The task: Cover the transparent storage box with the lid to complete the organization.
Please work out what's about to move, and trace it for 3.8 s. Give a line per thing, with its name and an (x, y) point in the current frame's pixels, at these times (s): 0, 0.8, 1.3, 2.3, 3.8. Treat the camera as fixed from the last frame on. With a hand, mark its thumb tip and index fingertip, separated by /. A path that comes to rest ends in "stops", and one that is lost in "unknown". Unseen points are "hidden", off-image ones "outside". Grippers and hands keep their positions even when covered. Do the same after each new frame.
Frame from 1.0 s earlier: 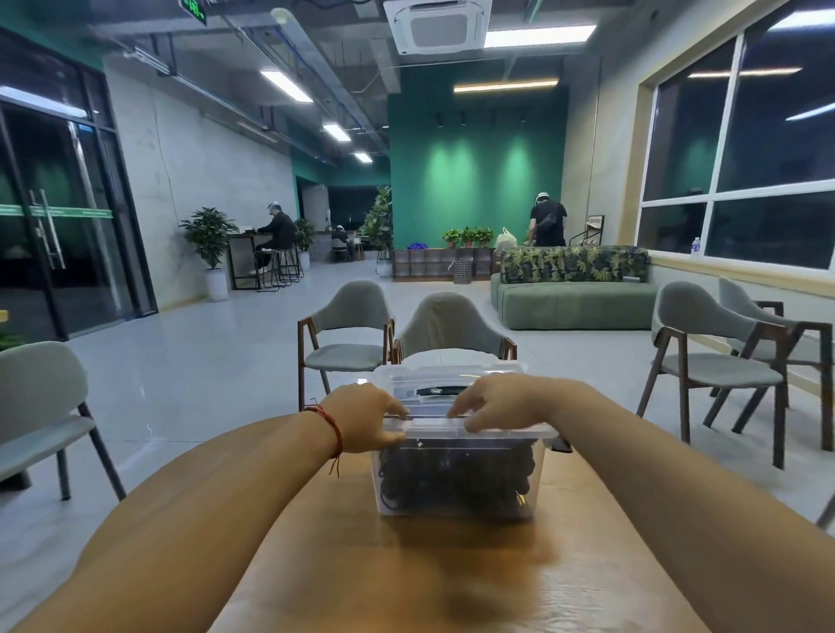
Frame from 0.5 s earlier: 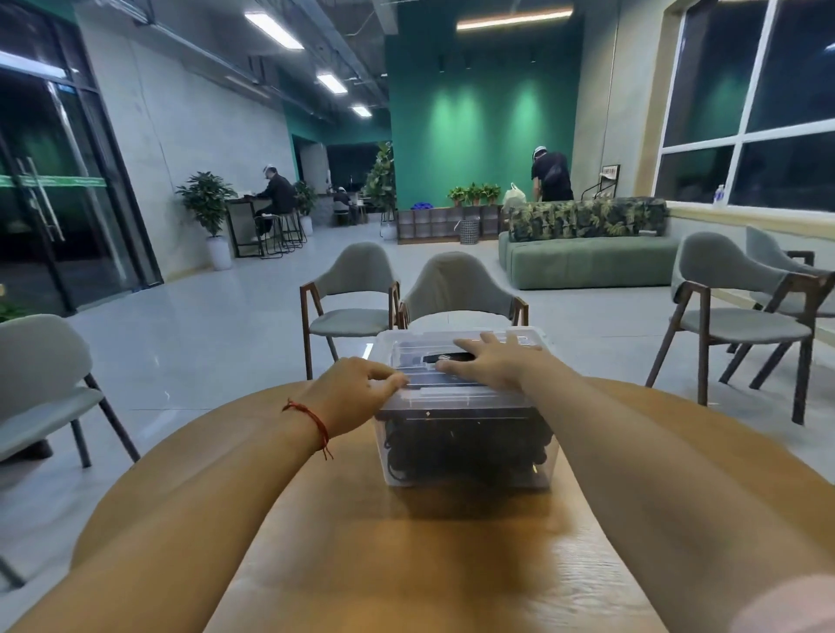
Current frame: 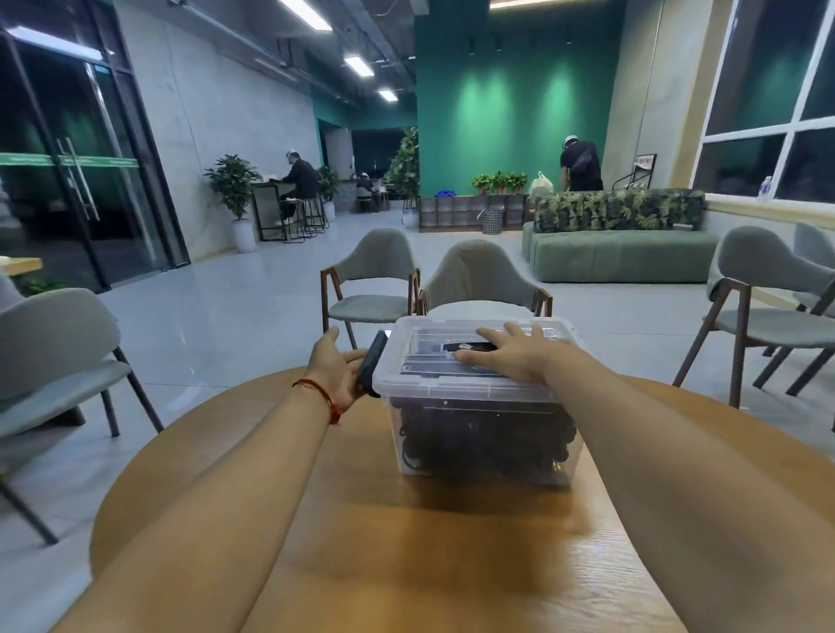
transparent plastic lid: (478, 354) (487, 357) (494, 355) (494, 353) (366, 356)
transparent storage box with black latches: (484, 436) (484, 436) (484, 436) (484, 436) (361, 455)
left hand: (337, 324)/(374, 352) (478, 328)/(482, 322) (503, 346)/(483, 326) (515, 349)/(485, 326) (407, 354)/(395, 333)
right hand: (457, 353)/(478, 329) (477, 340)/(484, 326) (581, 334)/(581, 345) (588, 331)/(574, 347) (407, 353)/(416, 366)

